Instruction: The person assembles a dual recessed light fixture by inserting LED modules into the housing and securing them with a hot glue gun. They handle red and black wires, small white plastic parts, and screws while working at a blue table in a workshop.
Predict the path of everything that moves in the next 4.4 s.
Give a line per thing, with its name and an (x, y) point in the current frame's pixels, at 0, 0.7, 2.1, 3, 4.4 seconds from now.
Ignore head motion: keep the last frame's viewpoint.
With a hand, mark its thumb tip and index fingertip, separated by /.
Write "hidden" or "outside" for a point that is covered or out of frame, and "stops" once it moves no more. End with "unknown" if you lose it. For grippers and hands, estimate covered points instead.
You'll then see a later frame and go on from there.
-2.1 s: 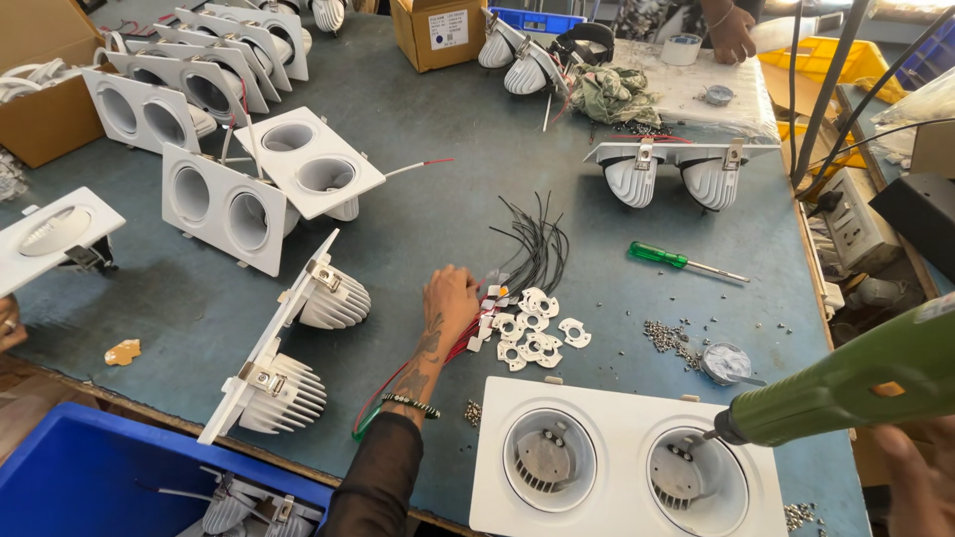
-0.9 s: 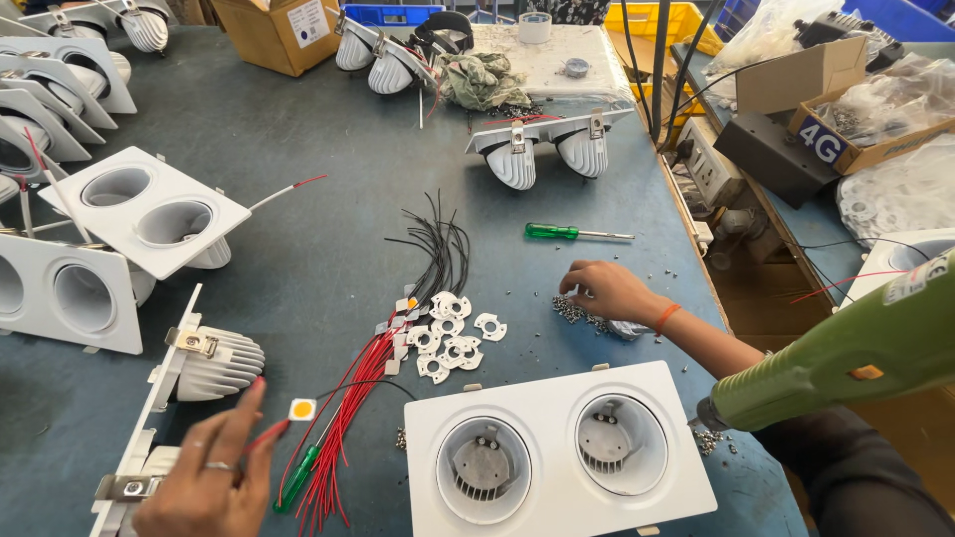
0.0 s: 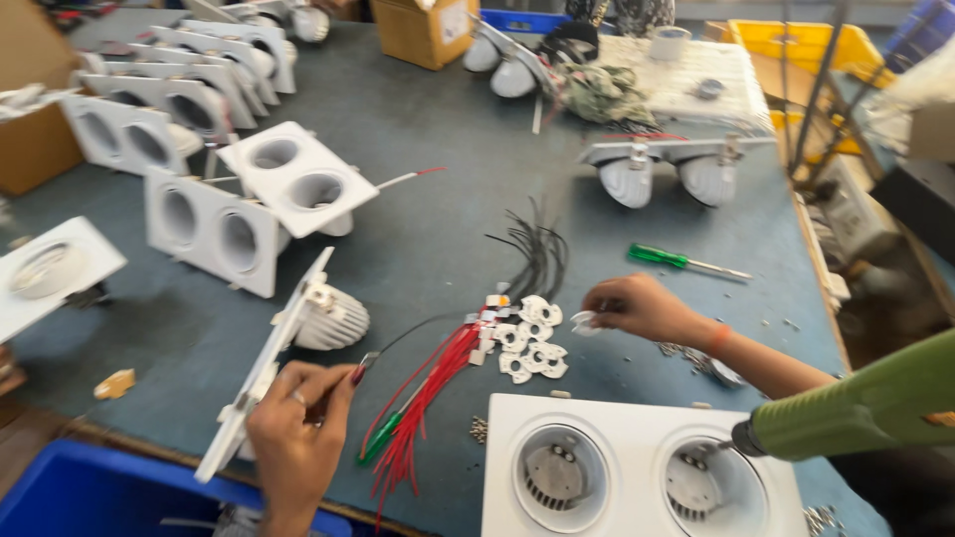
LED chip with red and black wires: (367, 361) (426, 401) (533, 472) (541, 479) (541, 484)
round white plastic LED holder: (585, 321) (750, 523) (527, 471) (542, 475) (544, 480)
left hand: (353, 378)/(351, 373) (415, 423)/(421, 424) (520, 483)/(525, 466) (525, 486)/(535, 469) (513, 492)/(532, 470)
right hand: (595, 326)/(584, 310) (733, 481)/(749, 460) (562, 473)/(568, 443) (555, 482)/(556, 462) (563, 498)/(568, 487)

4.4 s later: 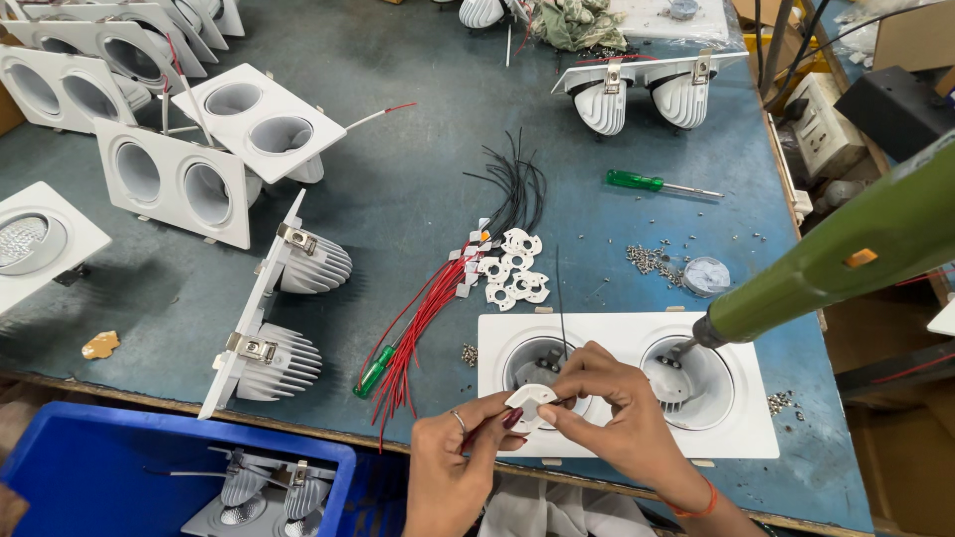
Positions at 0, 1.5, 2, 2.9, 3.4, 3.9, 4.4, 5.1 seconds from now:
LED chip with red and black wires: (527, 407) (561, 301) (565, 306) (564, 301) (559, 295) (572, 289) (577, 276) (582, 276)
round white plastic LED holder: (530, 403) (563, 304) (568, 311) (568, 306) (560, 299) (574, 291) (577, 276) (582, 276)
thin paste applicator stick: hidden (737, 292) (745, 291) (753, 287) (762, 271) (771, 256) (656, 238) (623, 274)
left hand: (500, 416)/(518, 396) (547, 309)/(552, 305) (553, 309)/(560, 306) (555, 309)/(561, 307) (548, 307)/(553, 304) (559, 299)/(566, 297) (566, 287)/(574, 284) (570, 282)/(580, 279)
right hand: (548, 418)/(553, 408) (729, 298)/(732, 292) (751, 297)/(749, 290) (764, 290)/(759, 284) (771, 280)/(767, 271) (782, 254)/(774, 251) (686, 234)/(675, 229) (629, 283)/(627, 272)

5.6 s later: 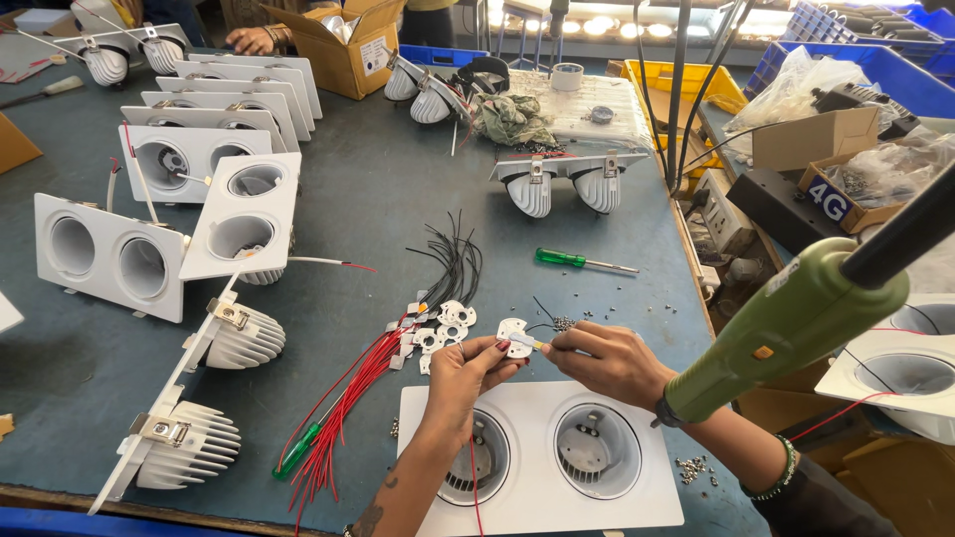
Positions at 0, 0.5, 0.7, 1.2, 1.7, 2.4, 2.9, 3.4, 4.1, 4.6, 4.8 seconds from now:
white dual recessed light housing: (536, 453) (536, 453) (536, 453) (536, 453) (536, 453) (539, 456) (537, 435) (532, 437) (538, 428) (545, 412) (545, 412)
LED chip with red and black wires: (513, 337) (513, 335) (512, 334) (469, 325) (430, 366) (401, 453) (417, 369) (418, 339) (408, 338) (424, 299) (393, 337)
round white plastic LED holder: (513, 337) (513, 335) (512, 334) (472, 327) (433, 370) (404, 452) (418, 371) (421, 342) (411, 337) (427, 299) (396, 337)
thin paste applicator stick: (531, 343) (537, 337) (547, 323) (637, 302) (643, 319) (651, 344) stops
left hand: (503, 343)/(513, 342) (503, 342)/(512, 341) (502, 341)/(511, 338) (461, 343)/(468, 333) (416, 385)/(422, 371) (392, 478)/(398, 462) (411, 388)/(413, 374) (413, 359)/(418, 348) (403, 350)/(408, 340) (418, 317)/(423, 307) (392, 356)/(395, 344)
right hand: (555, 361)/(546, 352) (573, 359)/(555, 341) (578, 339)/(568, 327) (645, 316)/(645, 297) (649, 333)/(654, 309) (644, 417)/(638, 421) (654, 433)/(636, 415) (655, 466)/(648, 440) (642, 431)/(649, 412) (649, 440)/(657, 426) (643, 439)/(652, 419)

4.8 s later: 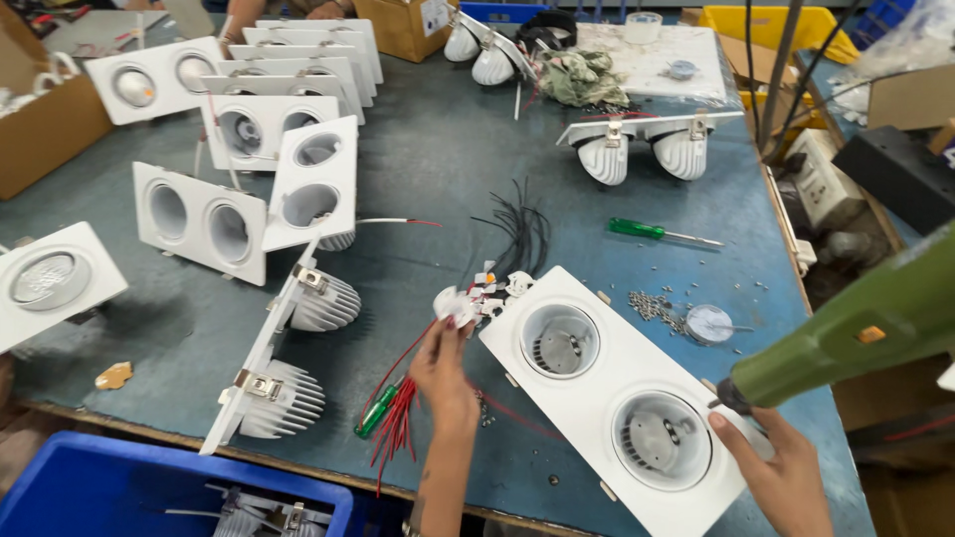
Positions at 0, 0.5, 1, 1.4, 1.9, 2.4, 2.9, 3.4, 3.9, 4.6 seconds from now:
white dual recessed light housing: (609, 388) (606, 390) (583, 382) (582, 381) (585, 378) (584, 353) stops
LED chip with red and black wires: (452, 307) (533, 385) (524, 353) (520, 359) (537, 367) (551, 340) (533, 344) (569, 333) (581, 346) (586, 348)
round white plastic LED holder: (455, 307) (535, 386) (525, 354) (521, 361) (538, 368) (552, 341) (534, 346) (569, 333) (582, 348) (586, 349)
left hand: (452, 326)/(454, 314) (526, 404)/(531, 391) (522, 372)/(529, 360) (513, 378)/(520, 366) (533, 385)/(537, 371) (545, 359)/(543, 343) (530, 364)/(531, 350) (560, 351)/(559, 334) (574, 357)/(573, 342) (579, 363)/(579, 348)
right hand: (716, 420)/(725, 399) (684, 384)/(669, 371) (665, 408)/(647, 394) (689, 390)/(657, 383) (699, 432)/(697, 393) (664, 402)/(670, 366) (669, 407)/(664, 376) (620, 452)/(636, 399) (608, 438)/(636, 392) (617, 443)/(638, 393)

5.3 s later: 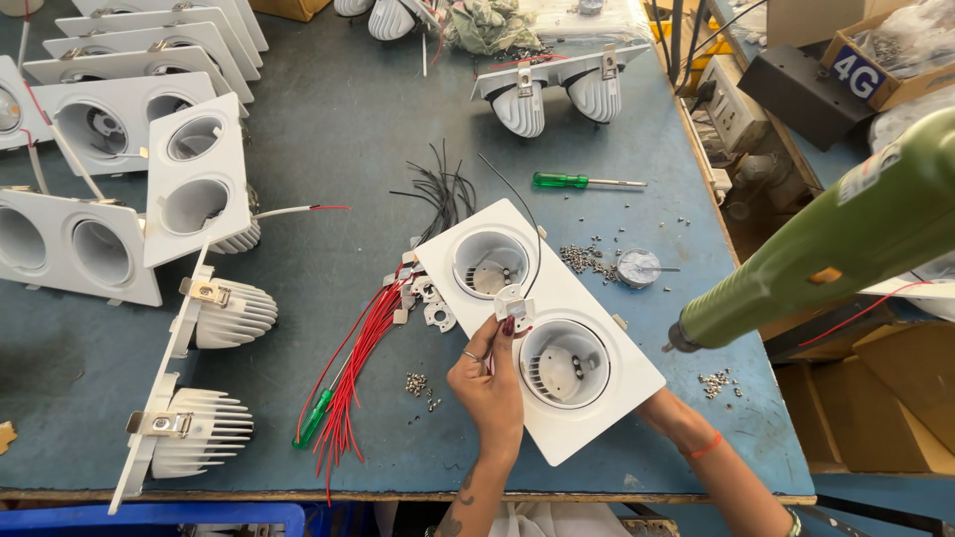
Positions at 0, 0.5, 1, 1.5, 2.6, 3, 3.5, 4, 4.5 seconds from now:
white dual recessed light housing: (528, 313) (523, 313) (525, 311) (542, 306) (558, 280) (557, 287) (533, 313) (545, 298) (535, 296)
LED chip with red and black wires: (515, 309) (502, 308) (488, 298) (524, 297) (564, 280) (557, 297) (536, 324) (546, 295) (532, 302)
round white plastic LED holder: (515, 310) (503, 309) (490, 300) (524, 297) (564, 280) (558, 298) (537, 327) (548, 298) (533, 307)
left hand: (506, 329)/(501, 311) (497, 329)/(493, 310) (484, 318)/(481, 300) (513, 317)/(510, 302) (554, 292)/(560, 278) (548, 308)/(552, 294) (528, 336)/(535, 323) (539, 311)/(546, 299) (527, 319)/(531, 309)
right hand: (608, 369)/(592, 349) (612, 381)/(598, 342) (564, 413)/(565, 350) (575, 424)/(580, 386) (650, 315)/(640, 294) (647, 386)/(630, 349) (630, 405)/(635, 366) (598, 407)/(621, 394) (592, 398)/(574, 368)

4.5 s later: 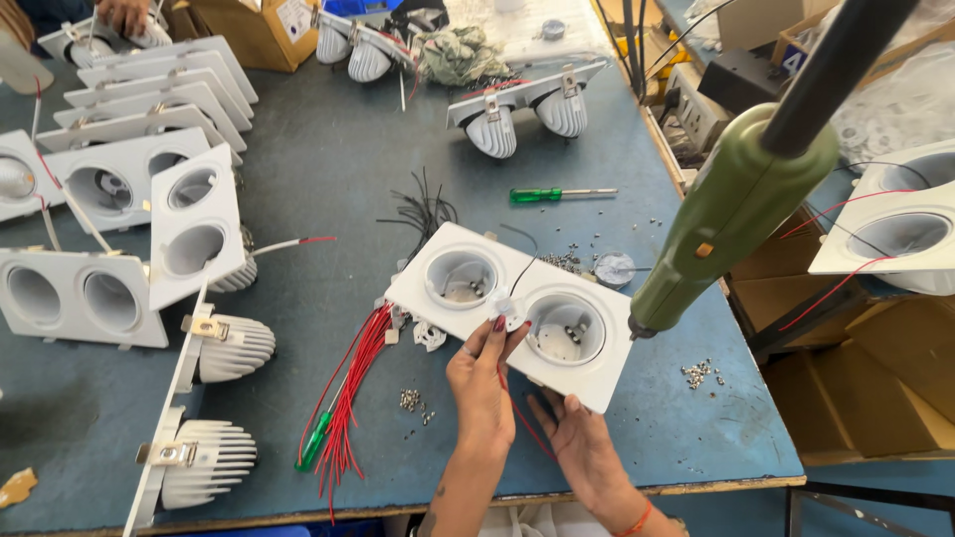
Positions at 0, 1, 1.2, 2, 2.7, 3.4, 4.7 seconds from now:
white dual recessed light housing: (513, 304) (504, 307) (504, 308) (501, 318) (505, 323) (508, 323) (496, 337)
LED chip with red and black wires: (506, 309) (501, 317) (500, 318) (496, 338) (482, 337) (490, 342) (474, 347)
round white plastic LED holder: (507, 313) (503, 322) (501, 323) (497, 341) (483, 341) (493, 346) (477, 352)
left hand: (501, 325)/(507, 316) (498, 335)/(503, 326) (497, 339)/(501, 329) (490, 352)/(494, 339) (477, 353)/(479, 340) (484, 358)/(486, 343) (469, 364)/(469, 348)
right hand: (572, 397)/(556, 370) (520, 379)/(531, 372) (519, 383)/(528, 377) (633, 323)/(616, 314) (612, 372)/(617, 332) (606, 356)/(602, 327) (587, 384)/(593, 348)

